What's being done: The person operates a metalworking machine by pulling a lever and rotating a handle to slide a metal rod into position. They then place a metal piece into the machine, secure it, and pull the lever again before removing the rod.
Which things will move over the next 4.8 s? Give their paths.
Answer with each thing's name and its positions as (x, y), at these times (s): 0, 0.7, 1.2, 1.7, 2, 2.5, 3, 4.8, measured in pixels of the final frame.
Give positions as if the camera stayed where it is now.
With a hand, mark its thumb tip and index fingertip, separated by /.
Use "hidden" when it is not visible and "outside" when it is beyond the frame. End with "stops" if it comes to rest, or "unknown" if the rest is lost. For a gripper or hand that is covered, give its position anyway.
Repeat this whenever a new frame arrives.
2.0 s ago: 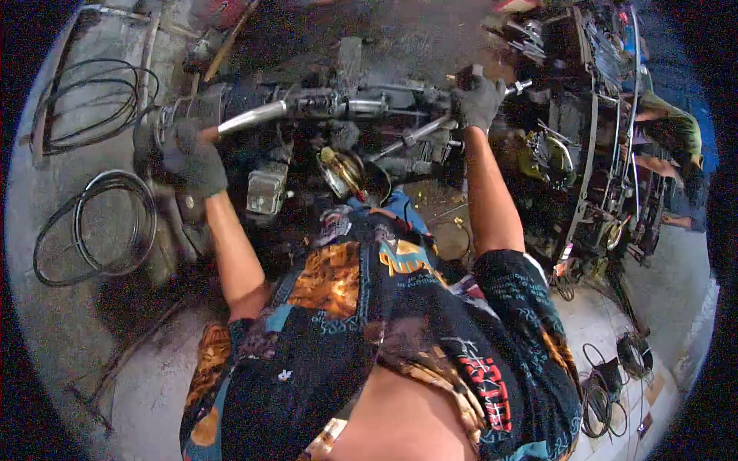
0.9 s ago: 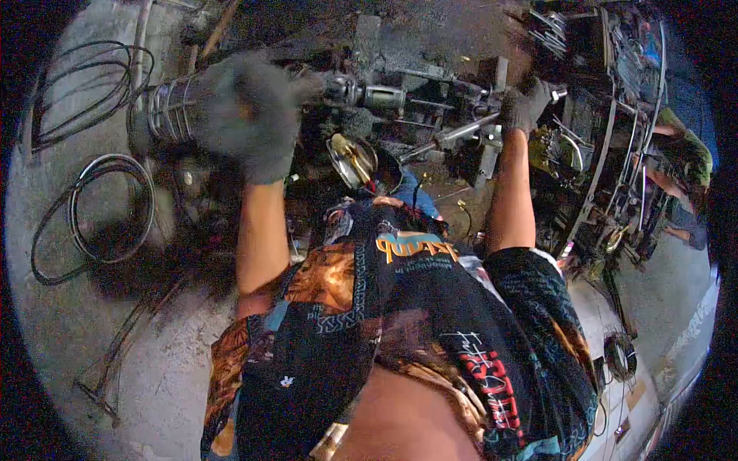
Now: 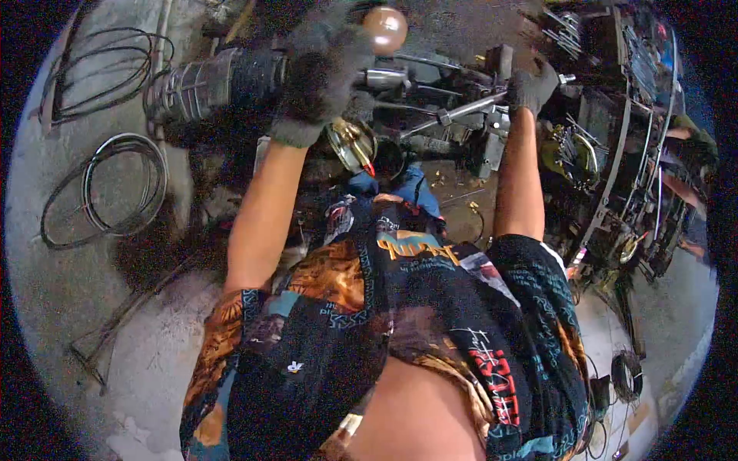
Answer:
machine lever with brown ball knob: (371, 46) (373, 17) (373, 17) (373, 17) (387, 19) (392, 27) (383, 15) hidden
long steel handle bar with end nuts: (482, 105) (493, 89) (501, 92) (532, 121) (532, 121) (532, 121) (532, 110) (517, 98)
small white switch handle: hidden hidden (289, 175) (305, 181) stops
left hand: (361, 35)/(368, 23) (311, 174)/(308, 170) (307, 190)/(303, 190) (330, 110)/(328, 92) (426, 8)/outside (463, 10)/outside outside unknown
right hand: (520, 56)/(532, 52) (528, 63)/(536, 59) (525, 61)/(537, 56) (487, 108)/(508, 107) (412, 115)/(420, 106) (394, 107)/(397, 100) (467, 137)/(450, 150) (513, 83)/(520, 69)

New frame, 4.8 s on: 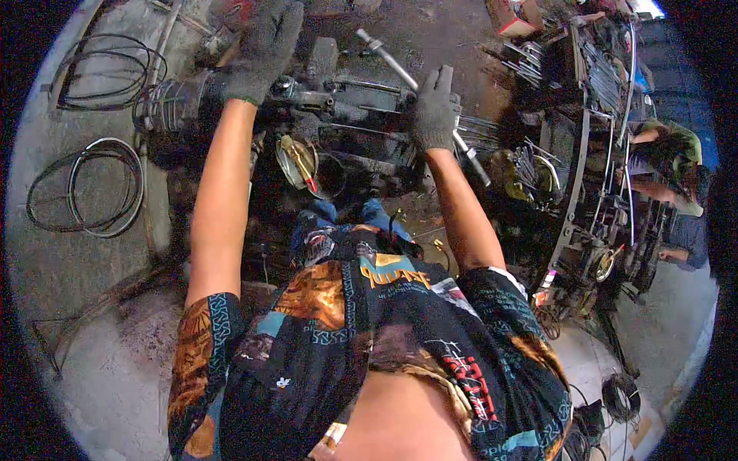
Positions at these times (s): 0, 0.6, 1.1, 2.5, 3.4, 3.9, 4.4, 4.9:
machine lever with brown ball knob: hidden (253, 36) (262, 35) (251, 45) (257, 45) (287, 33) (287, 39) (268, 46)
long steel handle bar with end nuts: (422, 97) (411, 99) (411, 99) (411, 99) (411, 99) (445, 103) (432, 111) (413, 95)
right hand: (424, 86)/(429, 71) (392, 140)/(397, 123) (448, 107)/(436, 96) (441, 126)/(450, 120) (426, 153)/(428, 136) (433, 182)/(458, 167) (413, 84)/(427, 76) (351, 127)/(355, 102)

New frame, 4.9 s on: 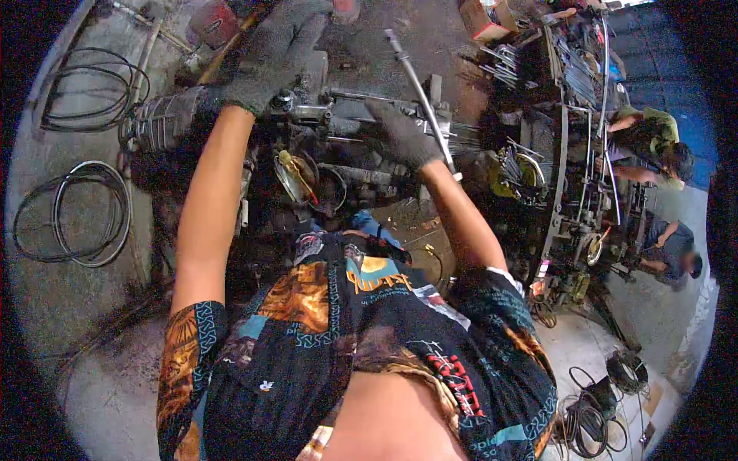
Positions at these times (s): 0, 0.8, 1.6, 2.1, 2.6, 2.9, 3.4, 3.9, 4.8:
machine lever with brown ball knob: (294, 46) (292, 37) (338, 39) (358, 41) (347, 44) (355, 49) (336, 59) (347, 57) (347, 59)
long steel handle bar with end nuts: (424, 101) (412, 117) (447, 126) (455, 134) stops
small brush with red-tipped handle: (297, 177) (297, 177) (297, 177) (297, 177) (297, 177) (297, 177) (326, 178) (334, 179) (397, 148)
left hand: (319, 20)/(323, 7) (315, 24)/(314, 12) (371, 15)/(372, 14) (404, 14)/(402, 15) (406, 16)/(397, 18) (413, 21)/(404, 22) (409, 18)/(405, 17) (407, 14)/(407, 18) (408, 19)/(405, 22)
right hand: (369, 131)/(370, 109) (374, 175)/(381, 168) (379, 138)/(381, 150) (387, 139)/(379, 138) (355, 148)/(360, 141) (348, 137)/(363, 129) (337, 170)/(349, 156) (340, 194)/(344, 189) (393, 161)/(398, 161)

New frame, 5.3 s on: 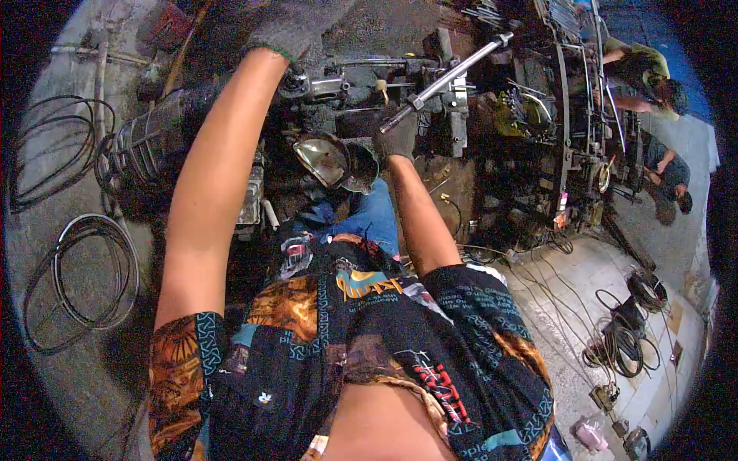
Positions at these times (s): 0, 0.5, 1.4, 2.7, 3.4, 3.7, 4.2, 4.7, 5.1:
machine lever with brown ball knob: (306, 23) (303, 24) (298, 30) (299, 36) stops
small brush with red-tipped handle: (385, 97) (393, 88) (399, 87) (392, 109) (374, 103) (396, 101) (399, 89) (399, 101) (386, 100)
right hand: (381, 108)/(395, 108) (389, 105)/(394, 104) (393, 109)/(397, 103) (392, 128)/(394, 119) (373, 108)/(377, 113) (393, 121)/(397, 115) (401, 105)/(400, 99) (393, 127)/(394, 117) (383, 118)/(386, 109)

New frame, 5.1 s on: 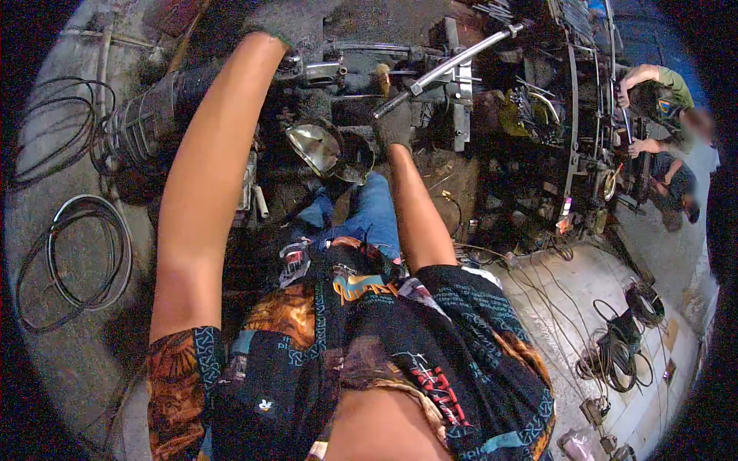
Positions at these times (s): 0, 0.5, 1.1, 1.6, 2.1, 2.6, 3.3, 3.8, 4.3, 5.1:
machine lever with brown ball knob: (295, 14) (307, 9) (293, 10) (250, 34) (257, 16) (257, 16) (257, 16) (272, 19) (266, 21) (252, 18)
small brush with red-tipped handle: (385, 85) (323, 136) (321, 151) stops
small white switch handle: (261, 202) (261, 202) (261, 202) (261, 202) (258, 192) (255, 202) (269, 173) stops
left hand: outside outside outside outside (267, 185)/(242, 178) (283, 218)/(276, 212) (294, 179)/(281, 178) outside outside outside
right hand: (380, 104)/(384, 95) (336, 161)/(326, 137) (346, 133)/(353, 119) (336, 88)/(336, 83) (458, 95)/(455, 89) (446, 65)/(445, 63) (426, 72)/(432, 67) (412, 64)/(414, 60) (414, 58)/(413, 58) (415, 56)/(414, 56)

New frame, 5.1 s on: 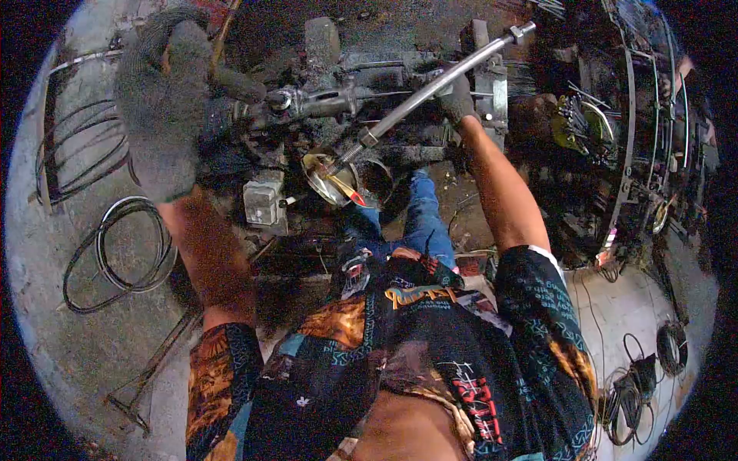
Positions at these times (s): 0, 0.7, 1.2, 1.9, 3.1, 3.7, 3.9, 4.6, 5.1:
machine lever with brown ball knob: (225, 81) (204, 90) (200, 93) (209, 90) (201, 98) (197, 97) (199, 98) (214, 93) (208, 102)
left hand: (191, 20)/(193, 28) (173, 27)/(185, 21) (168, 35)/(179, 28) (169, 39)/(185, 46) (161, 51)/(178, 54) (154, 43)/(173, 46) (157, 43)/(177, 46) (161, 48)/(177, 56) (155, 64)/(170, 61)
right hand: (438, 72)/(439, 70) (418, 72)/(419, 70) (413, 72)/(417, 69) (496, 73)/(499, 63) (450, 89)/(448, 75) (447, 83)/(445, 67) (446, 82)/(443, 67) (465, 70)/(444, 71) (438, 62)/(427, 56)

